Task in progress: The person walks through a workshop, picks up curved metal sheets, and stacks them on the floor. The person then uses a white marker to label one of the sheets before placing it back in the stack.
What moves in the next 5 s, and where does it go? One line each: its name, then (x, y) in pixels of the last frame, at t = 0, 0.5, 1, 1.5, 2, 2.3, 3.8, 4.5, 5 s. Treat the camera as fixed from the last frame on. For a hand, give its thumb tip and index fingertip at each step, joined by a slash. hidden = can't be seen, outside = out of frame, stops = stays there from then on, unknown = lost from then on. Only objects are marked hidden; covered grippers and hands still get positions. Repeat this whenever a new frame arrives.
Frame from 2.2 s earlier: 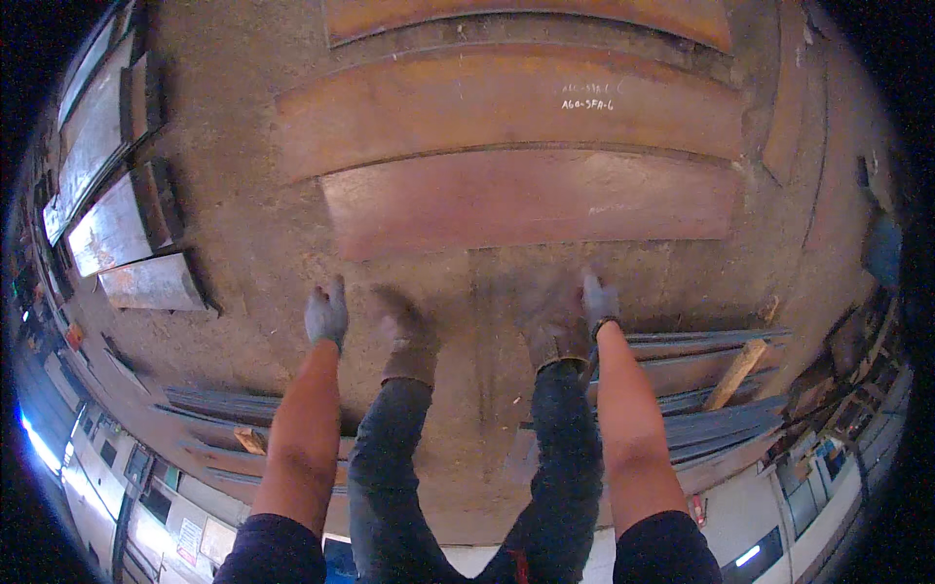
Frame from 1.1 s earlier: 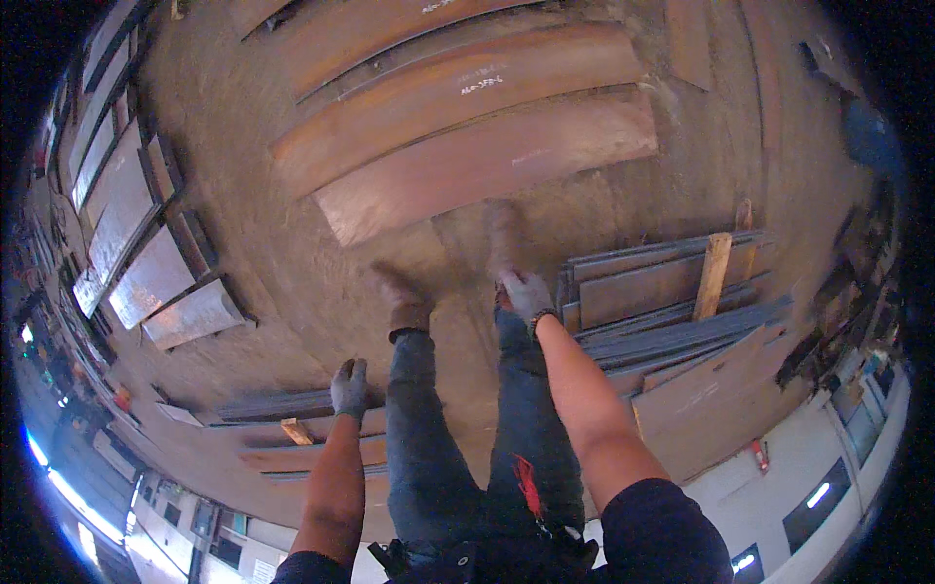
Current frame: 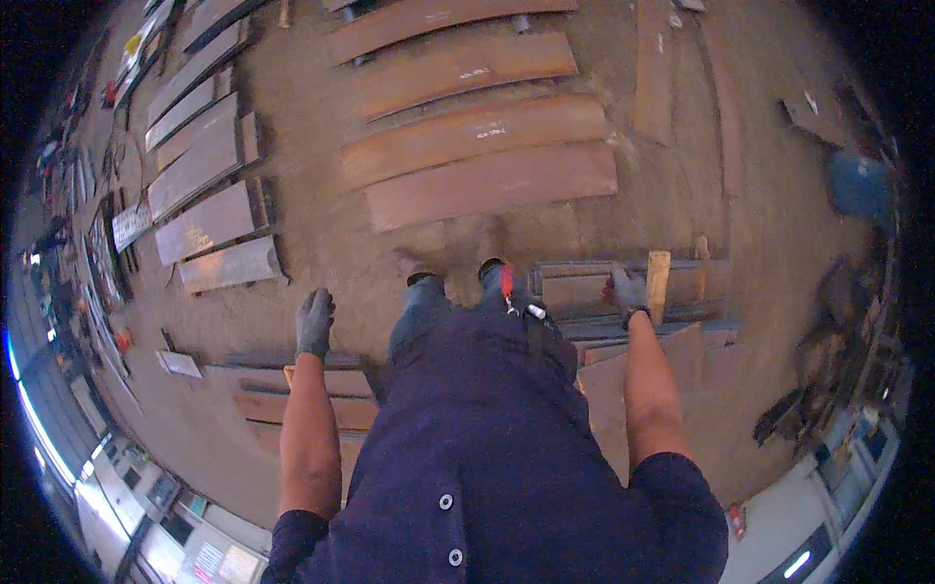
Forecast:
curved rusty metal sheet: (278, 407) (278, 407) (278, 407) (278, 407) (278, 407) (278, 407) (296, 409) (305, 409) (329, 399)
left hand: (324, 290)/(332, 295) (391, 393)/(399, 396) (432, 411)/(448, 414) (367, 441)/(379, 433) (418, 453)/(429, 445) (397, 442)/(405, 432) (331, 397)/(337, 385) (365, 404)/(373, 393) (397, 404)/(402, 395)
right hand: (610, 265)/(609, 275) (599, 181)/(603, 194) (436, 149)/(451, 149) (321, 272)/(333, 270) (267, 320)/(269, 316) (242, 341)/(245, 334) (250, 382)/(257, 379) (252, 382)/(258, 381) (296, 372)/(296, 365)

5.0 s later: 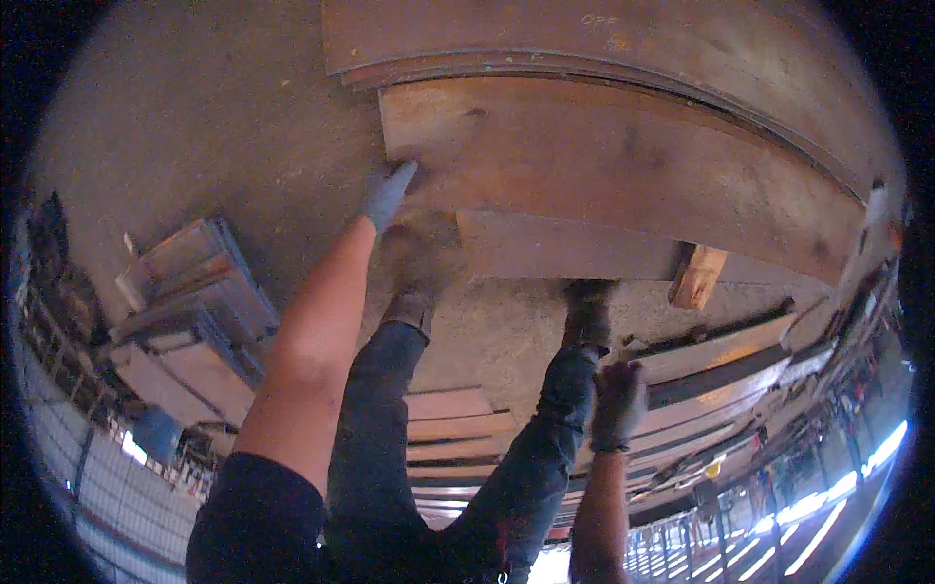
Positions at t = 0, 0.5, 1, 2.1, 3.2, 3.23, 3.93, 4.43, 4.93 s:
curved rusty metal sheet: (628, 164) (618, 179) (642, 213) (619, 188) (679, 254) (680, 262) (681, 266) (686, 276) (691, 273)
left hand: (413, 161)/(413, 160) (407, 201)/(400, 195) (432, 286)/(419, 281) (435, 321)/(405, 290) (530, 407)/(522, 383) (536, 414)/(527, 392) (534, 405)/(530, 378) (571, 331)/(553, 299) (513, 291)/(478, 270)
right hand: (625, 365)/(622, 361) (479, 349)/(481, 336) (522, 350)/(518, 342) (569, 358)/(555, 348) (576, 397)/(564, 392) (584, 402)/(570, 397) (622, 395)/(612, 394) (595, 410)/(595, 414) (490, 516)/(490, 505)

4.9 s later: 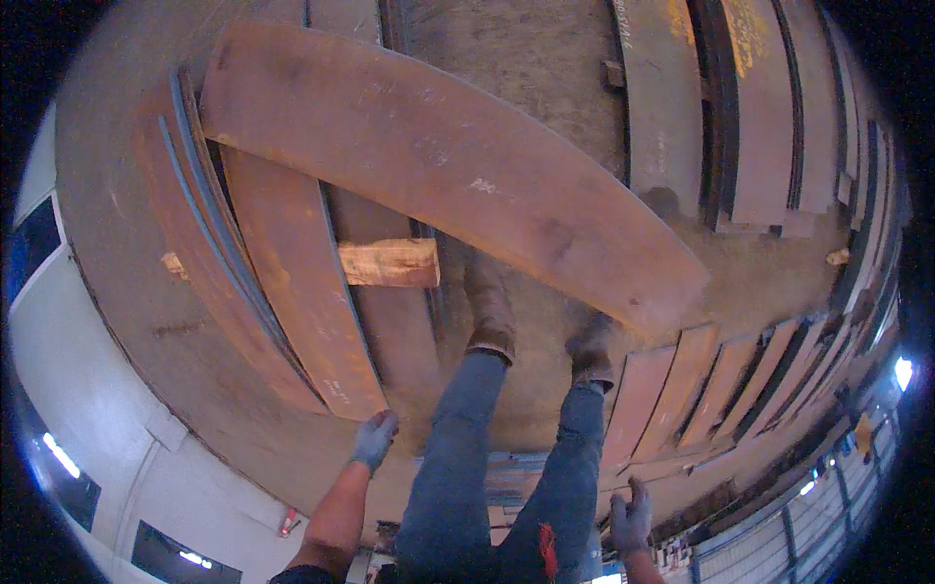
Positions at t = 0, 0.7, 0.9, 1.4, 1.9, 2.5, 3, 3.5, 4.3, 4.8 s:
white marker: hidden hidden hidden hidden hidden outside (588, 396) (582, 463) (647, 423) (588, 335)
small white marker cap: hidden hidden hidden hidden hidden hidden (568, 363) (578, 429) (311, 247) (239, 185)
left hand: (395, 416)/(397, 415) (398, 427)/(398, 423) (406, 429)/(405, 426) (420, 429)/(418, 425) (420, 430)/(413, 421) (410, 422)/(411, 422) (538, 394)/(536, 370) (591, 437)/(594, 438) (269, 343)/(293, 328) (243, 177)/(242, 189)
right hand: (617, 499)/(633, 483) outside/(571, 575) outside/(573, 573) outside/(576, 574) outside (604, 579)/(606, 570) (618, 439)/(608, 419) (590, 464)/(566, 478) (645, 431)/(633, 405) (564, 342)/(577, 317)

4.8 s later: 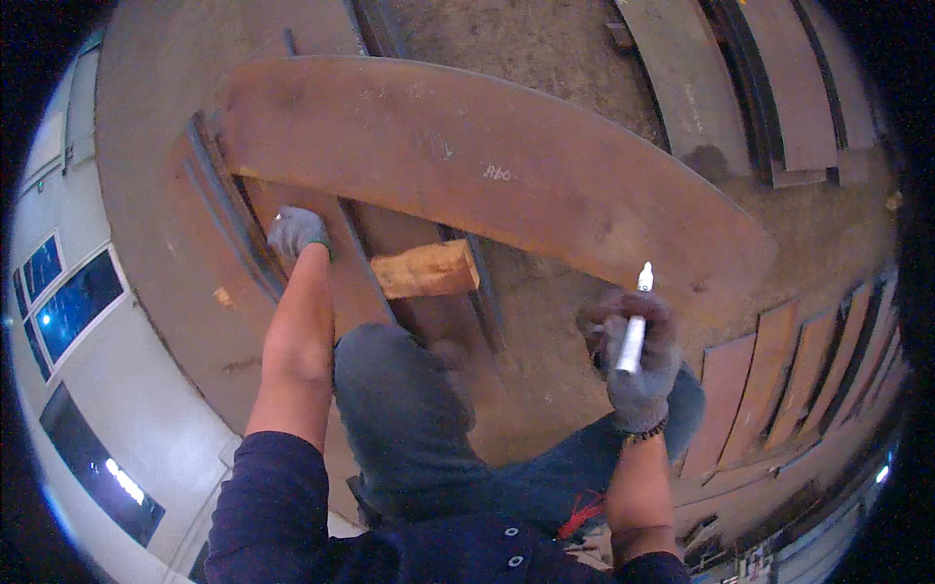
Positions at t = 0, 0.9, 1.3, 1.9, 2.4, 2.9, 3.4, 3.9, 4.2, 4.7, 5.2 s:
white marker: (637, 318) (523, 305) (460, 304) (545, 301) (466, 268) (680, 194) (484, 261) (469, 255) (476, 259) (554, 248) (557, 235)
right hand: (609, 329)/(621, 298) (498, 290)/(521, 279) (445, 287)/(458, 279) (529, 272)/(552, 277) (440, 256)/(454, 245) (659, 167)/(666, 156) (467, 237)/(478, 232) (456, 232)/(473, 229) (459, 234)/(472, 228) (538, 219)/(555, 218) (536, 207)/(551, 202)

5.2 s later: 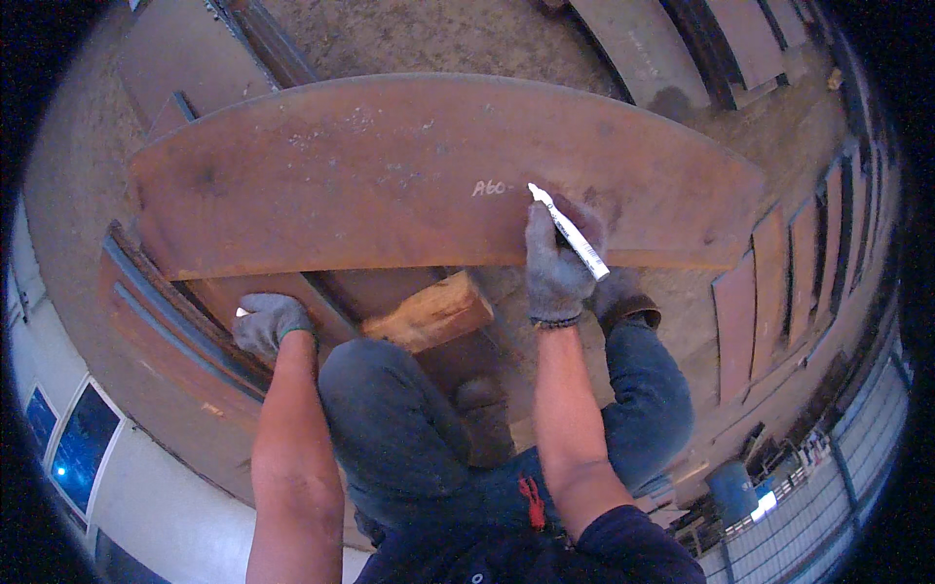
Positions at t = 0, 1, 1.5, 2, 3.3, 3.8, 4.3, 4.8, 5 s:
white marker: (568, 231) (573, 231) (573, 230) (572, 234) (580, 233) (582, 238) (593, 234) (592, 242) (610, 256)
right hand: (536, 207)/(550, 197) (544, 208)/(553, 204) (544, 211)/(562, 202) (546, 213)/(565, 201) (554, 212)/(569, 205) (553, 215)/(574, 206) (567, 211)/(585, 205) (568, 218)/(578, 210) (586, 225)/(584, 213)

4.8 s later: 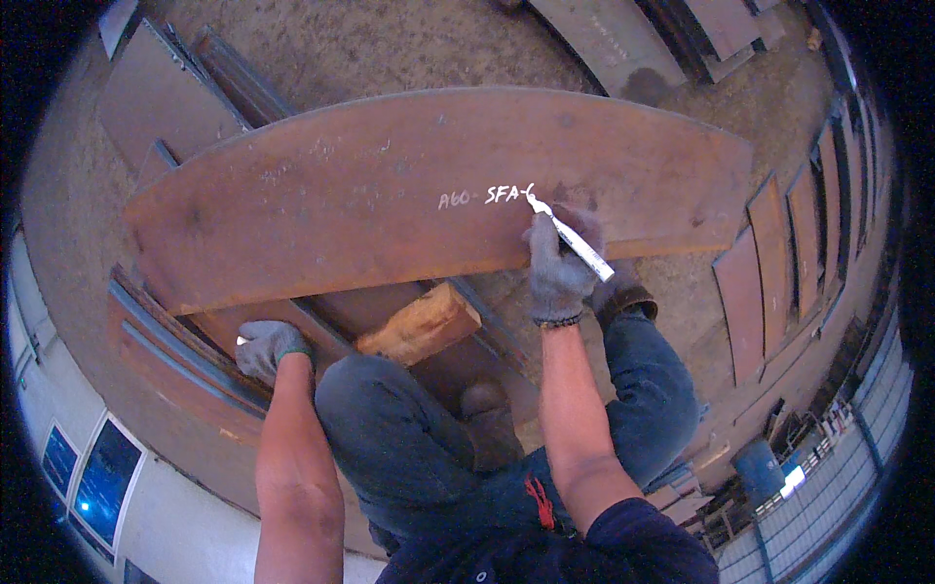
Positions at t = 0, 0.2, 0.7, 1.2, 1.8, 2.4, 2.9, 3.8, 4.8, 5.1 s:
white marker: (571, 239) (590, 251) (733, 307) (754, 397) (819, 395) (808, 395) (850, 410) (835, 526) (827, 530) (838, 525)
small white marker cap: (241, 342) (242, 341) (245, 341) (645, 327) (807, 359) (831, 379) (842, 389) (834, 525) (835, 525) hidden
left hand: (246, 326)/(257, 341) (243, 327)/(255, 345) (246, 325)/(255, 336) (688, 315)/(632, 279) (799, 328)/(798, 318) (805, 357)/(780, 342) (829, 471)/(816, 459) (823, 480)/(818, 454) (856, 497)/(861, 453) (829, 504)/(822, 482)
right hand: (544, 217)/(554, 208) (562, 222)/(560, 211) (713, 290)/(716, 268) (751, 412)/(758, 379) (812, 407)/(832, 378) (822, 410)/(806, 382) (857, 432)/(848, 410) unknown

